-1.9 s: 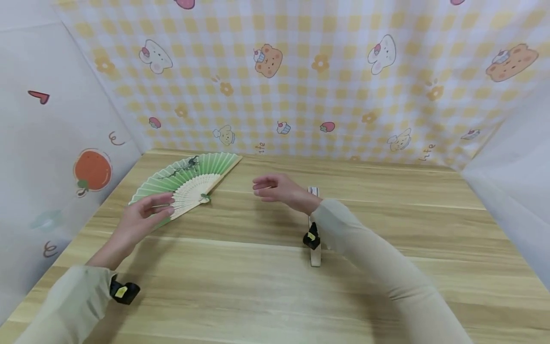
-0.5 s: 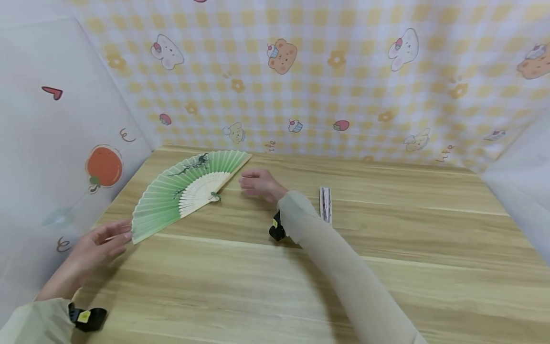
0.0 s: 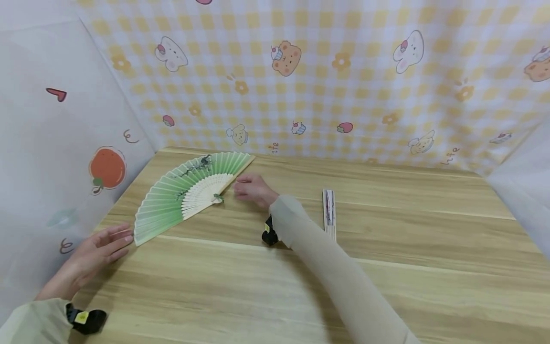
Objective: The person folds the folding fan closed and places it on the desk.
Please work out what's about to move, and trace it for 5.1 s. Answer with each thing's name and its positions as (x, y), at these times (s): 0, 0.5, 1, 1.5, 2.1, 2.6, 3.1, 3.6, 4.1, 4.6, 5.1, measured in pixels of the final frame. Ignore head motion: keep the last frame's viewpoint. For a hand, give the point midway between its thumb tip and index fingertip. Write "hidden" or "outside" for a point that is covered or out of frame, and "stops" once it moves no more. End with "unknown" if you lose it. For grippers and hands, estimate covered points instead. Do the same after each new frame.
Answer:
green folding fan: (193, 187) (193, 187) (196, 186) (197, 186) (195, 188) (196, 191) (196, 195) (200, 199) (201, 203) (203, 206) (207, 209)
left hand: (123, 234) (127, 231) (127, 230) (132, 229) (134, 228) (132, 232) (134, 236) (135, 239) stops
right hand: (230, 184) (230, 183) (228, 185) (227, 186) (227, 186) (228, 187) (229, 190) (233, 190) (235, 193) (238, 199) (243, 204)

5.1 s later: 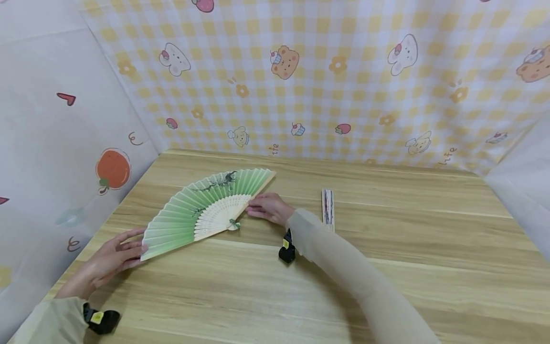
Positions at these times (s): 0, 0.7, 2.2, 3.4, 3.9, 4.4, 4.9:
green folding fan: (209, 205) (215, 212) (218, 214) stops
right hand: (244, 204) (250, 215) (267, 215) (276, 188) stops

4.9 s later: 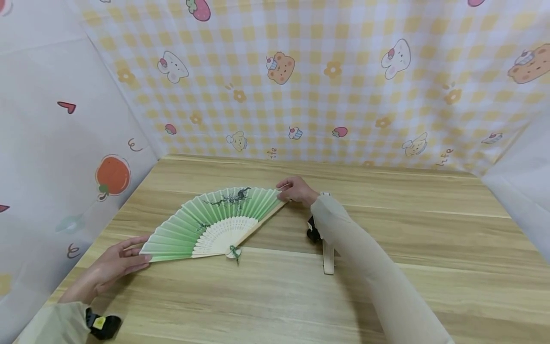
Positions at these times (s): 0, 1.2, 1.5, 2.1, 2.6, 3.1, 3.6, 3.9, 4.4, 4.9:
green folding fan: (217, 220) (216, 218) (217, 215) (218, 211) (225, 204) (241, 197) (259, 186) (265, 179) (268, 171) (275, 164)
left hand: (144, 251) (140, 250) (141, 246) (139, 236) (144, 230) (157, 223) (174, 212) (181, 201) (183, 192) (188, 188)
right hand: (274, 193) (276, 194) (278, 193) (282, 194) (293, 191) (312, 188) (333, 183) (341, 180) (341, 188) (345, 184)

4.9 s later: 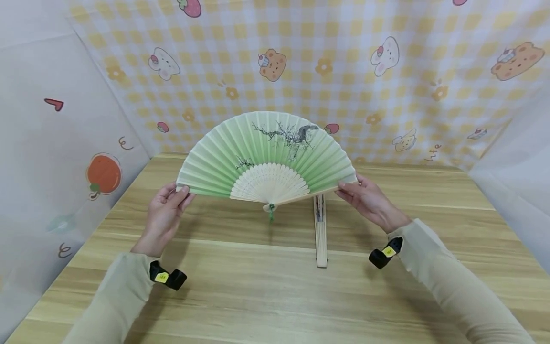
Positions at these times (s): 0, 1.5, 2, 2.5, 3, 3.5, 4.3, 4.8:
green folding fan: (268, 160) (286, 160) (287, 171) (288, 175) (289, 183) (292, 189) (296, 192) (292, 198)
left hand: (181, 184) (200, 182) (204, 180) (209, 179) (214, 178) (221, 178) (228, 178) (232, 180)
right hand: (338, 178) (366, 171) (363, 168) (362, 167) (356, 168) (355, 167) (351, 164) (343, 165)

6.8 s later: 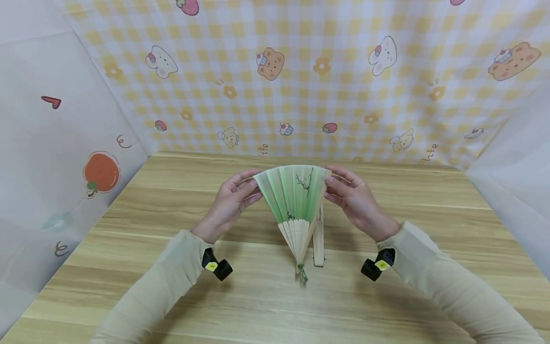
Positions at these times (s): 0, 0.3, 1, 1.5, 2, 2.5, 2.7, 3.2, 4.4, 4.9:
green folding fan: (293, 213) (293, 214) (295, 218) (294, 218) (293, 219) (295, 220) (295, 220) (296, 221) (292, 224) (292, 225)
left hand: (254, 178) (258, 178) (263, 179) (266, 180) (269, 181) (274, 181) (276, 181) (279, 182) (282, 184) (283, 184)
right hand: (325, 172) (322, 174) (318, 175) (314, 176) (313, 178) (310, 183) (310, 183) (308, 183) (303, 183) (299, 187)

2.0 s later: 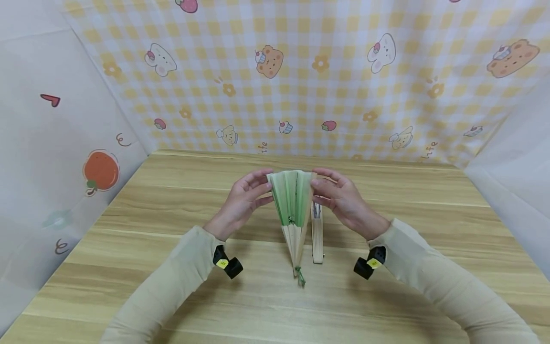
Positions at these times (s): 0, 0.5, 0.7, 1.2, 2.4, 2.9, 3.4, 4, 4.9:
green folding fan: (292, 217) (293, 218) (294, 218) (295, 218) (291, 222) (291, 223) (289, 223) (286, 223) (282, 213)
left hand: (268, 179) (273, 178) (275, 179) (278, 180) (281, 182) (282, 181) (282, 181) (283, 181) (277, 170)
right hand: (311, 176) (309, 180) (309, 180) (307, 180) (302, 181) (298, 185) (295, 185) (291, 182) (284, 172)

